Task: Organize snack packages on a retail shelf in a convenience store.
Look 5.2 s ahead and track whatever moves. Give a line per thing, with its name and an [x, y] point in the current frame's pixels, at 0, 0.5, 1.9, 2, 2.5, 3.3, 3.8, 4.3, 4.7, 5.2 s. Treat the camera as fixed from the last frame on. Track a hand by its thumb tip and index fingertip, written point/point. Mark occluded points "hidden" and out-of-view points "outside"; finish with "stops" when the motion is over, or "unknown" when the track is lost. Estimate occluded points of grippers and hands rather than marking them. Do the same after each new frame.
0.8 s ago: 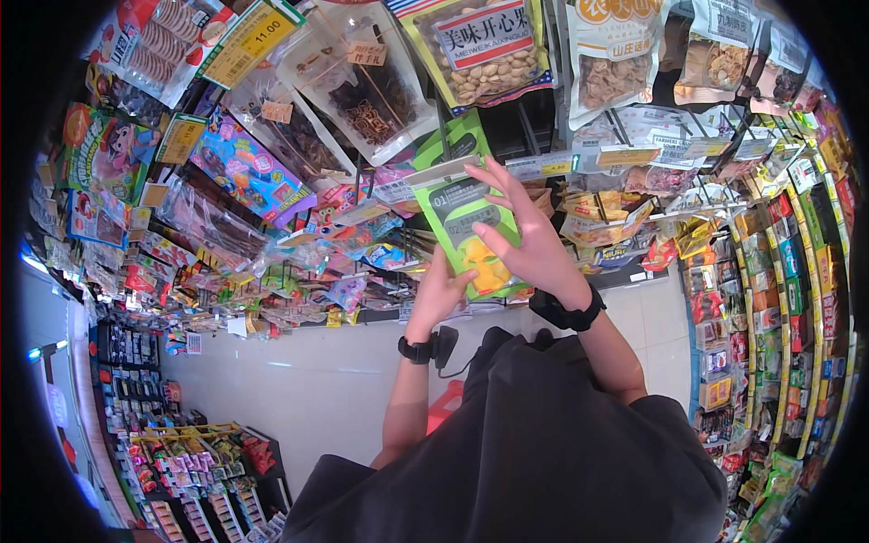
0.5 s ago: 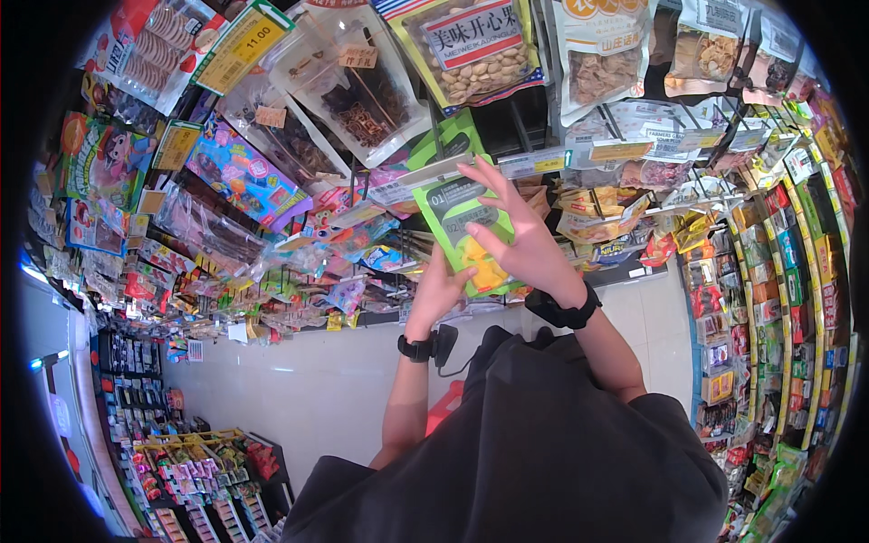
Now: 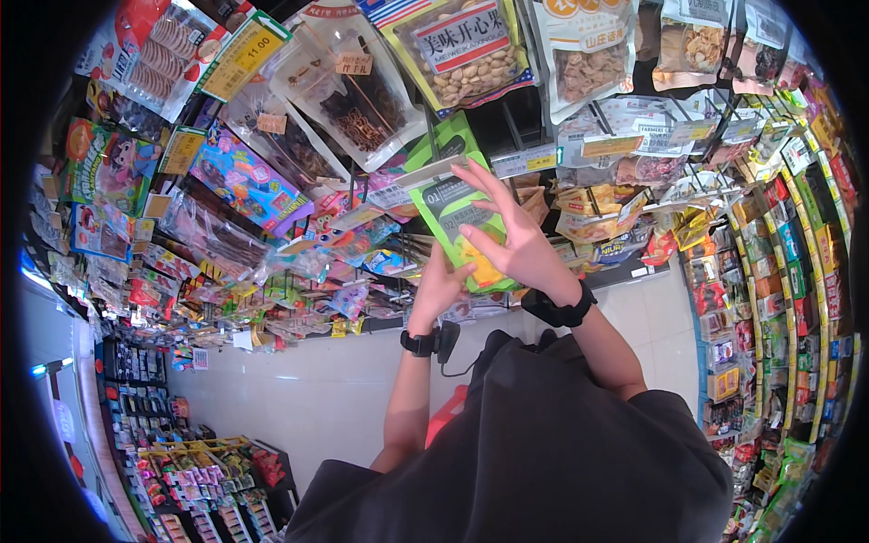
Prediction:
green dried mango pouch: [466, 225] [465, 225] [465, 208] [458, 198] [463, 182] stops
left hand: [473, 261]/[454, 232] [475, 258]/[457, 229] [457, 224]/[452, 210] [449, 216]/[448, 210] [450, 203]/[451, 201] [447, 305]/[453, 306] [460, 416]/[459, 409] [499, 507]/[494, 501] [507, 534]/[503, 531] [494, 526]/[495, 525]
right hand: [469, 228]/[474, 156] [475, 219]/[476, 148] [482, 221]/[476, 168] [489, 220]/[478, 196] [513, 229]/[503, 226] [511, 273]/[504, 269] [487, 391]/[480, 389] [536, 460]/[521, 468] [528, 474]/[520, 484] [507, 457]/[508, 458]

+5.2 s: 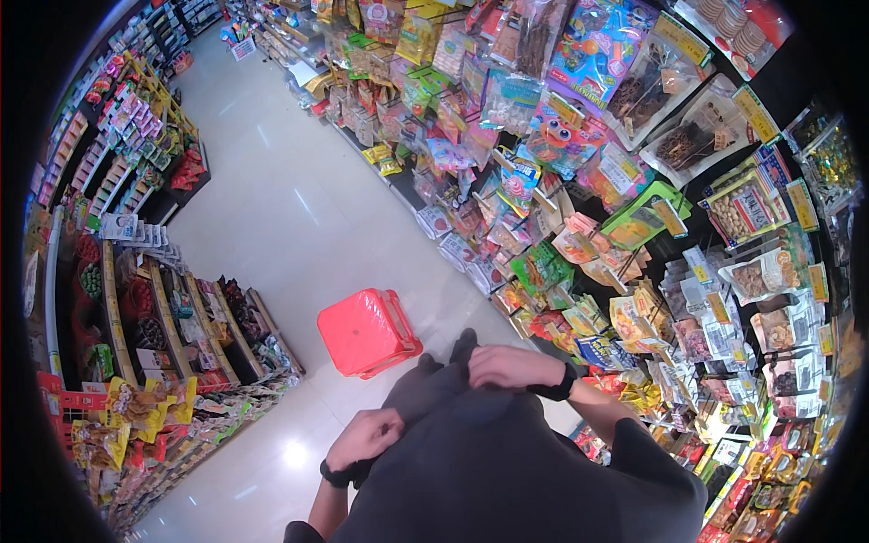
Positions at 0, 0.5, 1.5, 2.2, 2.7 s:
left hand: [400, 426]/[396, 426] [438, 385]/[428, 395] [377, 173]/[376, 163] [330, 201]/[339, 206] [310, 168]/[318, 174]
right hand: [482, 382]/[479, 383] [499, 359]/[493, 358] [542, 244]/[538, 237] [422, 180]/[419, 177] [362, 149]/[361, 151]

